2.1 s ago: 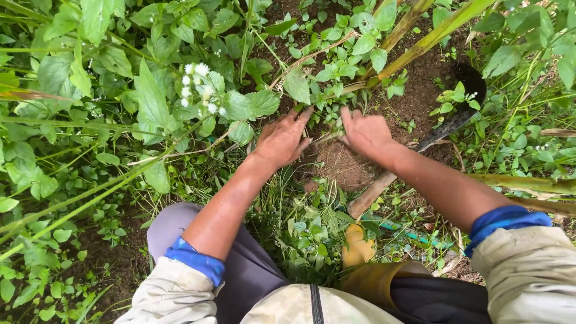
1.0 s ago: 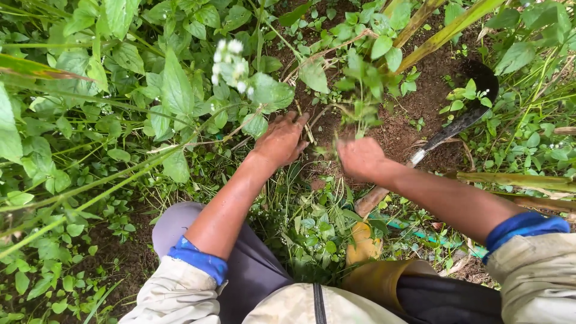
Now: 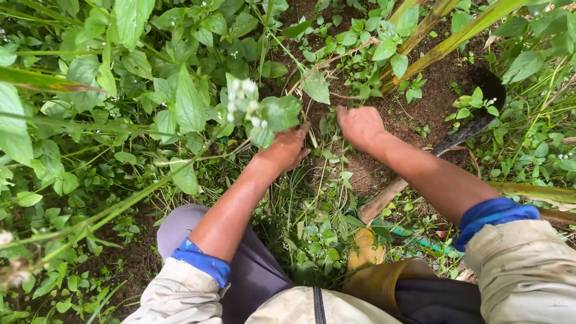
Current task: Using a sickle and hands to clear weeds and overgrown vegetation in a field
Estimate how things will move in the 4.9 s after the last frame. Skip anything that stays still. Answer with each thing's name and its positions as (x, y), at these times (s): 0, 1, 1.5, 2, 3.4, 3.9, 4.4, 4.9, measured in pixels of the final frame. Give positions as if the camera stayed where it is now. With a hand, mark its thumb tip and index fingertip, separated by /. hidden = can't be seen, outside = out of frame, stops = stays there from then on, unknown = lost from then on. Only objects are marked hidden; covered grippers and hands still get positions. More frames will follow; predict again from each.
small broadleaf weed sprig: (384, 47) (384, 47) (384, 47) (384, 47) (354, 50) (355, 53) (345, 48) hidden
left hand: (304, 151)/(305, 126) (307, 153)/(307, 129) (312, 152)/(311, 131) (316, 149)/(317, 126) (301, 154)/(319, 137) (313, 149)/(317, 122) (294, 145)/(314, 137) (310, 150)/(306, 122)
right hand: (342, 128)/(343, 126) (355, 105)/(344, 105) (353, 148)/(351, 139) (395, 97)/(395, 96) (361, 93)/(362, 95) (354, 106)/(361, 102) (344, 90)/(347, 87) (338, 93)/(339, 92)

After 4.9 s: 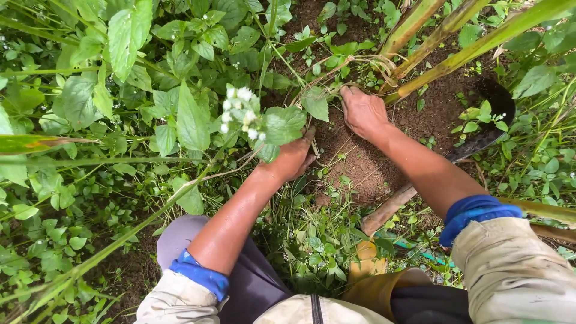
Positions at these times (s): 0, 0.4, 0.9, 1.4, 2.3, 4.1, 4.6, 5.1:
tall weed with white flowers: (216, 158) (216, 158) (216, 158) (216, 158) (216, 158) (216, 158) (267, 139) (236, 152)
left hand: (313, 159)/(309, 131) (312, 160)/(314, 132) (312, 160)/(322, 134) (307, 159)/(326, 138) (289, 159)/(317, 147) (268, 152)/(297, 153) (301, 148)/(293, 136) (275, 141)/(291, 135)
right hand: (343, 102)/(344, 101) (338, 150)/(340, 149) (357, 97)/(367, 86) (351, 117)/(351, 114) (353, 114)/(352, 108) (376, 88)/(388, 71) (346, 163)/(354, 168) (373, 98)/(374, 88)

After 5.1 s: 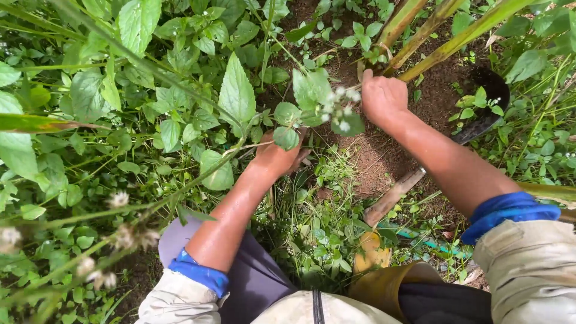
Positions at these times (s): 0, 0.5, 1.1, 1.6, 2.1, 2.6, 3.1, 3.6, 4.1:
tall weed with white flowers: (243, 142) (253, 132) (251, 126) (230, 106) (270, 132) (287, 127) (248, 92) (294, 131) (256, 113)
left hand: (277, 136)/(292, 130) (300, 148)/(289, 152) (291, 154)/(279, 149) (269, 142)/(267, 137) (286, 151)/(286, 146) (311, 168)/(307, 165) (344, 152)/(346, 131) (340, 187)/(330, 173) (349, 167)/(340, 170)
right hand: (371, 91)/(372, 81) (335, 109)/(338, 107) (320, 105)/(324, 118) (292, 151)/(310, 134) (309, 184)/(309, 195) (357, 203)/(353, 201) (420, 135)/(423, 143) (390, 195)/(369, 176) (408, 181)/(422, 192)

